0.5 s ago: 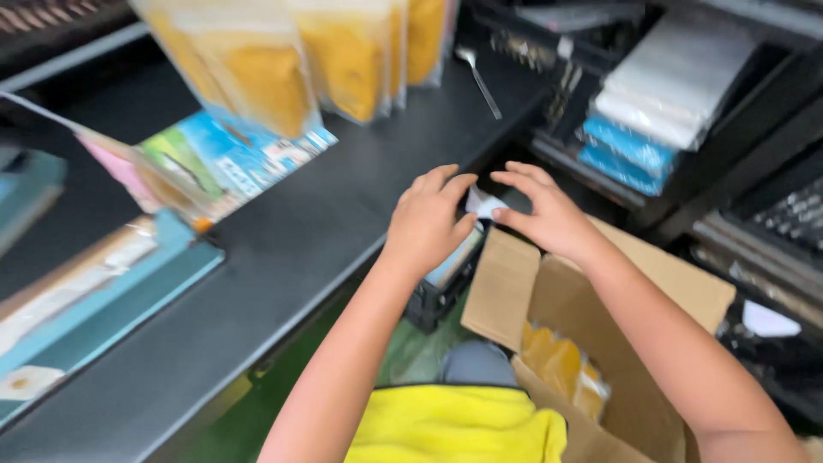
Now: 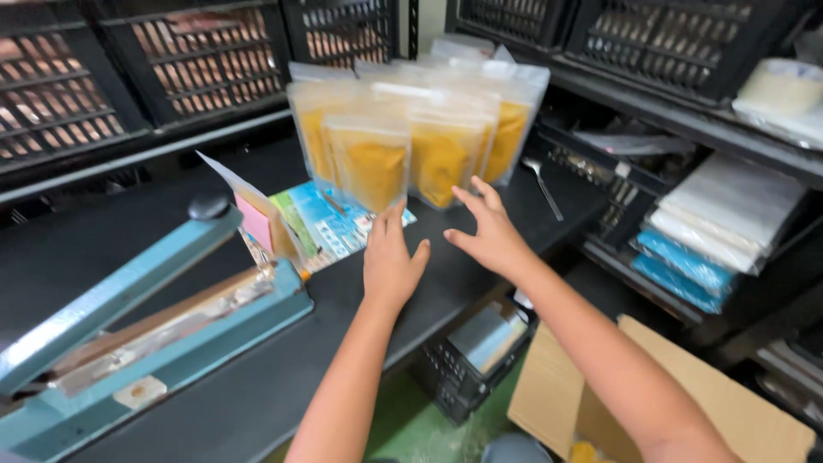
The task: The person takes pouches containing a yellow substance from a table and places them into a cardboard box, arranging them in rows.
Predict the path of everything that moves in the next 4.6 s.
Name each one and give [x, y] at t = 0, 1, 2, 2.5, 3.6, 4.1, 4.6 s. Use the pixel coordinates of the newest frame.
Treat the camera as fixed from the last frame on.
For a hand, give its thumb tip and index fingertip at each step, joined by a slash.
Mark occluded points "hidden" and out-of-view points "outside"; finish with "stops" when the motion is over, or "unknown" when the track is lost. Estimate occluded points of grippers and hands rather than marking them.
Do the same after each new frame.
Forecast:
clear pouch of yellow powder: [370, 163] [370, 166] [388, 184] [394, 183] [399, 194] [470, 240] [661, 351]
clear pouch of yellow powder: [445, 158] [443, 169] [446, 172] [448, 169] [447, 173] [525, 223] [681, 325]
left hand: [426, 245]/[406, 202] [372, 201]/[317, 179] [383, 213]/[360, 198] [393, 212]/[369, 200] [406, 235]/[381, 206] [468, 288]/[450, 259] [600, 380]/[596, 344]
right hand: [446, 237]/[453, 190] [438, 201]/[463, 184] [434, 214]/[440, 196] [431, 213]/[439, 195] [432, 227]/[439, 200] [498, 289]/[507, 258] [648, 406]/[662, 378]

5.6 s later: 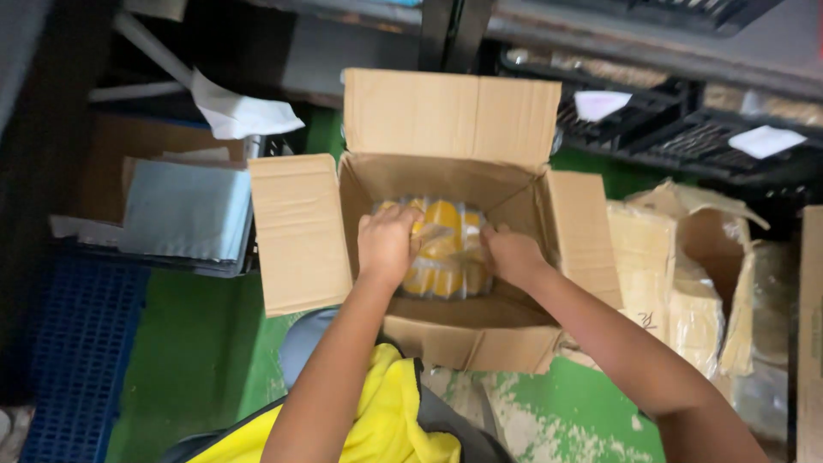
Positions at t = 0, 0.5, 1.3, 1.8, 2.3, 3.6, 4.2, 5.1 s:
clear pouch of yellow powder: [424, 235] [430, 251] [434, 238] [427, 231] [426, 230] [422, 248] [427, 253] [425, 245]
clear pouch of yellow powder: [473, 251] [466, 263] [454, 273] [450, 271] [457, 265] [469, 258] [466, 255] [455, 256]
left hand: [418, 240]/[418, 222] [429, 247]/[424, 232] [427, 252]/[421, 237] [420, 243]/[409, 231] [418, 247]/[409, 233] [426, 253]/[410, 232] [428, 264]/[415, 240] [426, 258]/[414, 225]
right hand: [491, 264]/[485, 235] [460, 246]/[462, 248] [451, 261]/[452, 231] [447, 232]/[463, 212] [465, 239]/[476, 219] [465, 257]/[476, 259] [464, 262]/[467, 270] [431, 240]/[433, 236]

